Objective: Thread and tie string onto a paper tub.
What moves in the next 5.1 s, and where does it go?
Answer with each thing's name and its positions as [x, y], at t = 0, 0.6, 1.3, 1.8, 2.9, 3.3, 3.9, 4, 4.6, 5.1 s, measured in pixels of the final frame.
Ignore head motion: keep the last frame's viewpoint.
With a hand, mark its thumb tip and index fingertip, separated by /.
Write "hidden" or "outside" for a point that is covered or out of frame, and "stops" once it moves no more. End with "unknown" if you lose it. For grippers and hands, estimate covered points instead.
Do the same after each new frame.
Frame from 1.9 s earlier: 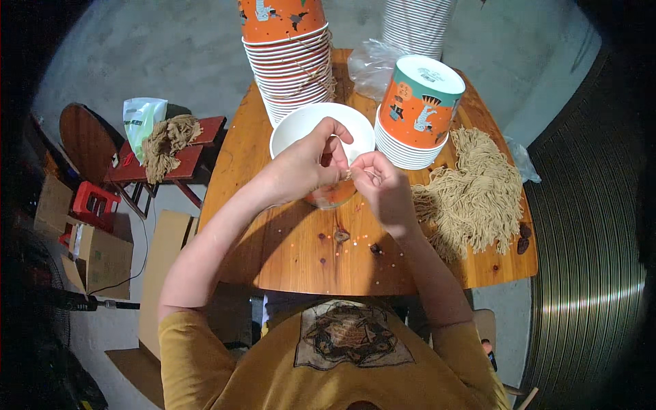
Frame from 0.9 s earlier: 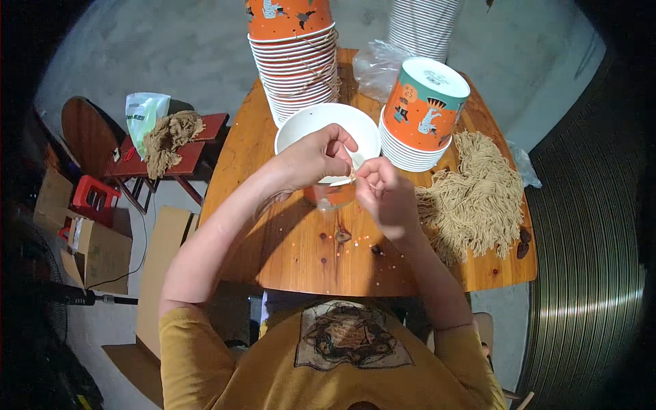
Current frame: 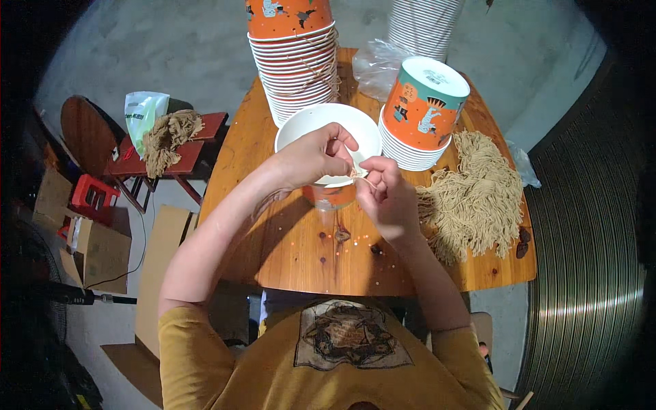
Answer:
piece of tan string: [361, 177] [360, 171] [360, 169] [359, 172] [365, 176] [366, 178] [364, 171] [355, 170] [340, 167] [343, 147]
left hand: [348, 171]/[354, 151] [350, 170]/[354, 149] [347, 172]/[347, 167] [348, 167]/[345, 167] [349, 160]/[341, 160] [348, 159]/[338, 159] [329, 187]/[323, 178] [321, 187]/[316, 177] [346, 181]/[345, 180] [290, 173]/[297, 173]
right hand: [360, 185]/[366, 168] [360, 175]/[364, 171] [369, 168]/[364, 169] [369, 169]/[363, 169] [363, 177]/[372, 172] [359, 180]/[370, 172] [384, 170]/[392, 172] [375, 159]/[384, 162] [345, 155]/[351, 154] [374, 127]/[367, 132]

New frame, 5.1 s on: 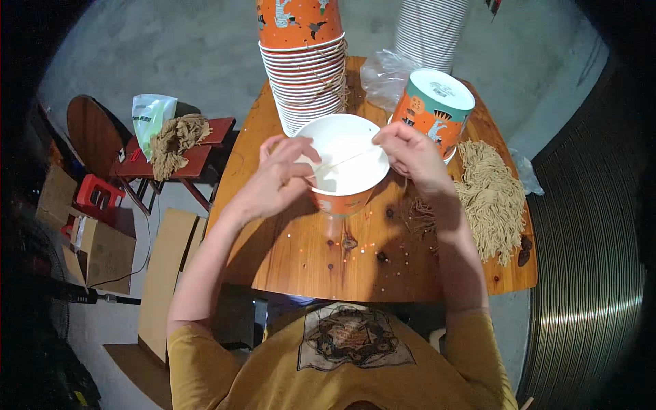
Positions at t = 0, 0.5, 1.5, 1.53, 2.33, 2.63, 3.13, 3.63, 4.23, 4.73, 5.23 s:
orange paper tub with white inside: [340, 162] [308, 183] [306, 188] [306, 188] [306, 188] [305, 188] [306, 186] [306, 181] [307, 183] stops
piece of tan string: [351, 158] [367, 150] [342, 159] [339, 160] [346, 193] [352, 192] [353, 191] [352, 178] stops
left hand: [299, 183]/[306, 182] [311, 171]/[314, 159] [370, 267]/[361, 265] [368, 269]/[359, 267] [330, 254]/[323, 254] [318, 235]/[322, 214] [317, 227]/[324, 207] [318, 214]/[324, 194] [324, 221]/[330, 196] [336, 211]/[337, 210] [341, 199]/[339, 201]
right hand: [381, 138]/[375, 143] [434, 152]/[420, 142] [361, 245]/[354, 228] [357, 250]/[350, 232] [348, 254]/[353, 250] [353, 235]/[356, 231] [354, 232]/[359, 235] [341, 219]/[353, 223] [340, 216]/[350, 219] [345, 222]/[354, 218] [362, 227]/[369, 224]

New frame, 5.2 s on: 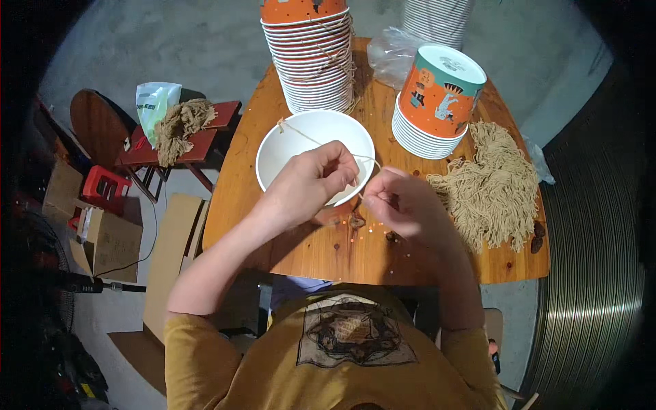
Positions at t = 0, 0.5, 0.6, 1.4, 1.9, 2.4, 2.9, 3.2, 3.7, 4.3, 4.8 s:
orange paper tub with white inside: [316, 161] [318, 160] [321, 159] [328, 159] [329, 160] [334, 163] stops
piece of tan string: [361, 157] [373, 156] [376, 159] [358, 137] [371, 144] [357, 142] [358, 145] [363, 146] [365, 153] [381, 163] [388, 173]
left hand: [348, 174]/[347, 176] [365, 155]/[362, 158] [368, 159]/[365, 159] [371, 174]/[372, 174] [374, 176]/[374, 176] [379, 182]/[385, 174] [385, 185]/[382, 183] [382, 178]/[381, 175] [377, 183]/[380, 177] [372, 190]/[374, 179] [372, 188]/[376, 172]
right hand: [371, 204]/[378, 200] [376, 193]/[381, 194] [379, 188]/[382, 189] [382, 163]/[384, 155] [380, 187]/[390, 182] [387, 178]/[389, 180] [391, 183]/[394, 185] [378, 196]/[388, 195] [378, 201]/[384, 195] [391, 188]/[390, 182] [381, 191]/[387, 184]

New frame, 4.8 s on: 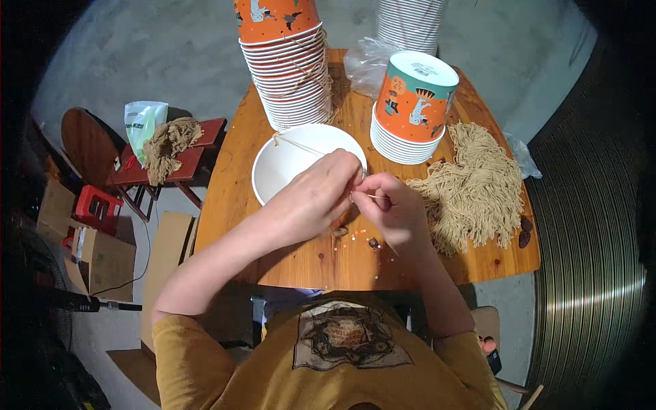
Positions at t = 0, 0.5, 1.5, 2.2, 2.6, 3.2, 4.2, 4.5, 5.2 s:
piece of tan string: [363, 180] [348, 166] [352, 167] [351, 168] [352, 168] [352, 170] [350, 167] [353, 169] [353, 173]
left hand: [348, 196]/[350, 181] [329, 190]/[332, 176] [340, 192]/[333, 186] [341, 196]/[338, 169] [339, 194]/[336, 167] [342, 198]/[338, 171] [341, 199]/[341, 175] [342, 198]/[342, 174] [345, 197]/[345, 183]

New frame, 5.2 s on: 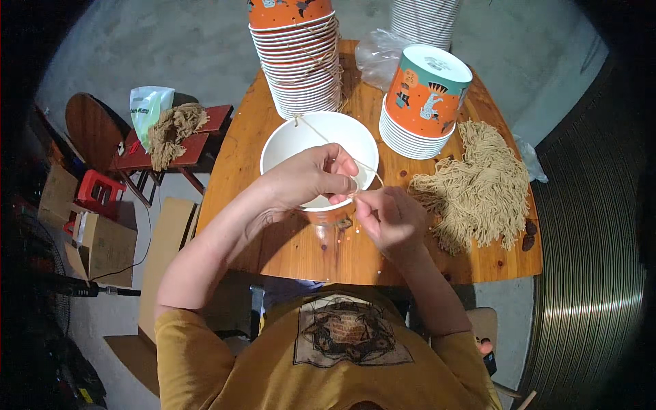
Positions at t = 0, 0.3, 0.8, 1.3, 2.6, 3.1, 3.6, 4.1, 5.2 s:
orange paper tub with white inside: [320, 165] [320, 165] [319, 165] [317, 161] [299, 153] [293, 156] [298, 152] stops
piece of tan string: [362, 165] [358, 161] [356, 160] [354, 151] [326, 139] [317, 142] [342, 146] [358, 136] [348, 134]
left hand: [352, 189]/[352, 175] [349, 190]/[352, 181] [352, 190]/[346, 195] [348, 188]/[337, 191] [319, 177]/[317, 171] [328, 178]/[324, 162] [345, 176]/[342, 156] [331, 193]/[333, 202] [306, 211]/[299, 212]
right hand: [361, 201]/[365, 196] [362, 199]/[368, 194] [370, 195]/[378, 189] [359, 197]/[368, 186] [353, 177]/[356, 173] [352, 169]/[353, 170] [374, 138]/[367, 135] [378, 127]/[369, 120] [362, 191]/[369, 194]

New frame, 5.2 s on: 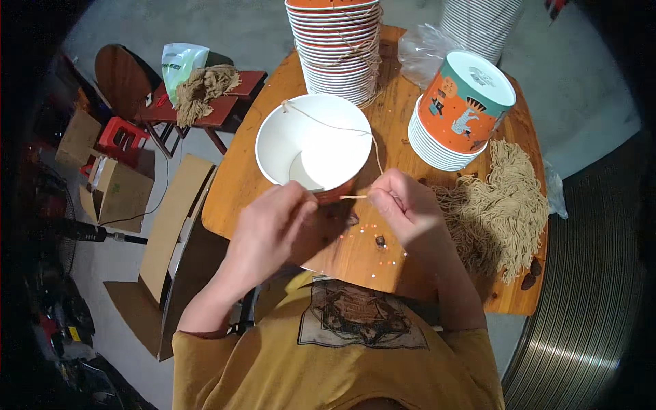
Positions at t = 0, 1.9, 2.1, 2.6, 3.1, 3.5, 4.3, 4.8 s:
piece of tan string: [369, 135] [369, 134] [368, 134] [365, 133] [364, 129] [374, 141] [352, 137] [362, 139]
left hand: [311, 207]/[303, 206] [334, 192]/[341, 171] [333, 190]/[341, 169] [335, 187]/[341, 169] [347, 172]/[341, 176] [354, 143]/[352, 153] [363, 165]/[362, 168] [369, 166]/[367, 168]
right hand: [371, 198]/[378, 202] [348, 197]/[360, 196] [348, 195]/[359, 194] [348, 188]/[356, 189] [350, 187]/[356, 186] [365, 199]/[374, 194] [365, 152]/[369, 149] [371, 179]/[382, 173]

